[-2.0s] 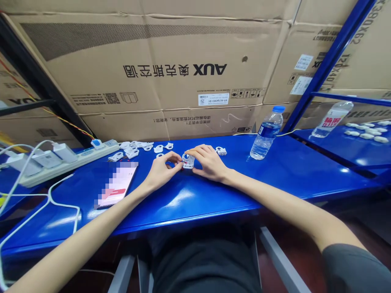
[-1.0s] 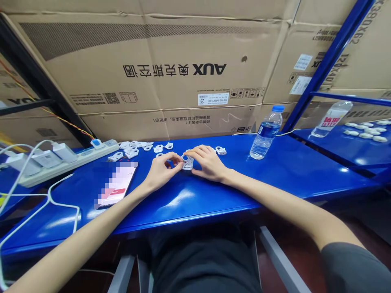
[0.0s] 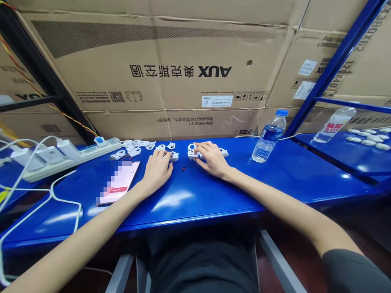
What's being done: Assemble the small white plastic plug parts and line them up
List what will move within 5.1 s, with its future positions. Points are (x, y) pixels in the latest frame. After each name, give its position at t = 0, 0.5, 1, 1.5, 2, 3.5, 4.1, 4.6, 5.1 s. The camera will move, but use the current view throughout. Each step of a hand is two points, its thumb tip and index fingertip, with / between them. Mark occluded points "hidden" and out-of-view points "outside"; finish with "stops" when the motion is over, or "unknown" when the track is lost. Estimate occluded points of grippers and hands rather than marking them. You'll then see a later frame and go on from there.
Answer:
small white plastic plug: (193, 152) (184, 154) stops
small white plastic plug: (174, 156) (173, 159) (173, 160) (173, 160) (185, 157) (191, 162) (191, 161) (188, 163) (188, 162)
left hand: (170, 162)/(172, 158) (169, 161)/(171, 162) (169, 163)/(171, 163) (170, 162)/(171, 163) (180, 161)/(181, 162) (180, 169)/(180, 170) (180, 159)/(180, 160) stops
right hand: (196, 158)/(193, 154) (186, 159)/(185, 156) (183, 159)/(184, 156) (185, 159)/(185, 156) (192, 163)/(187, 145) (194, 168)/(187, 154) (195, 167)/(188, 154) (190, 170)/(183, 155) (190, 169)/(184, 154)

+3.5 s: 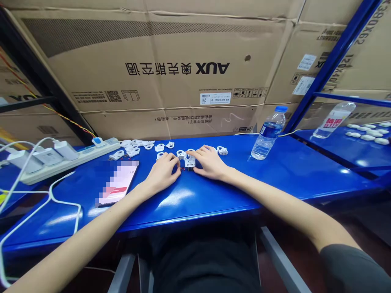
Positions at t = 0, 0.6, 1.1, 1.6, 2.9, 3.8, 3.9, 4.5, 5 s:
small white plastic plug: (190, 160) (190, 160) (187, 162) (187, 161) (187, 158) (180, 153) (175, 153) (169, 156) (171, 154)
small white plastic plug: (160, 155) hidden hidden hidden hidden (163, 157) (162, 156) (160, 157) (168, 149)
left hand: (179, 168)/(179, 169) (179, 158)/(179, 159) (182, 158)/(182, 159) (181, 156)/(180, 158) (180, 158)/(180, 159) (160, 159)/(158, 158) (160, 159)/(157, 157) (159, 159)/(156, 157) (167, 155)/(166, 154)
right hand: (194, 167)/(186, 153) (194, 166)/(187, 152) (189, 169)/(182, 154) (190, 168)/(183, 153) (191, 165)/(186, 150) (182, 157)/(182, 154) (177, 157)/(177, 154) (172, 158)/(172, 156) (182, 159)/(177, 146)

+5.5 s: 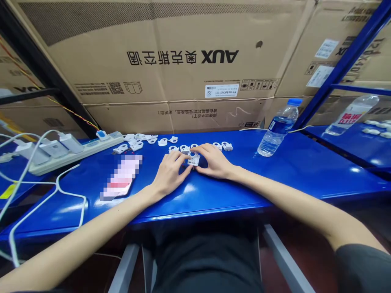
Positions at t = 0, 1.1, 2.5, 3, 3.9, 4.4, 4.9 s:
small white plastic plug: (194, 159) (189, 158) (190, 159) (189, 159) (188, 154) (160, 150) (162, 153)
left hand: (191, 164)/(191, 161) (183, 158)/(183, 160) (188, 158)/(186, 157) (187, 158)/(185, 158) (184, 158)/(177, 161) (196, 182)/(187, 185) (196, 181)/(188, 185)
right hand: (196, 166)/(189, 152) (193, 166)/(185, 150) (193, 164)/(184, 152) (194, 164)/(184, 150) (192, 161)/(184, 146) (162, 155)/(157, 144) (161, 157)/(162, 152)

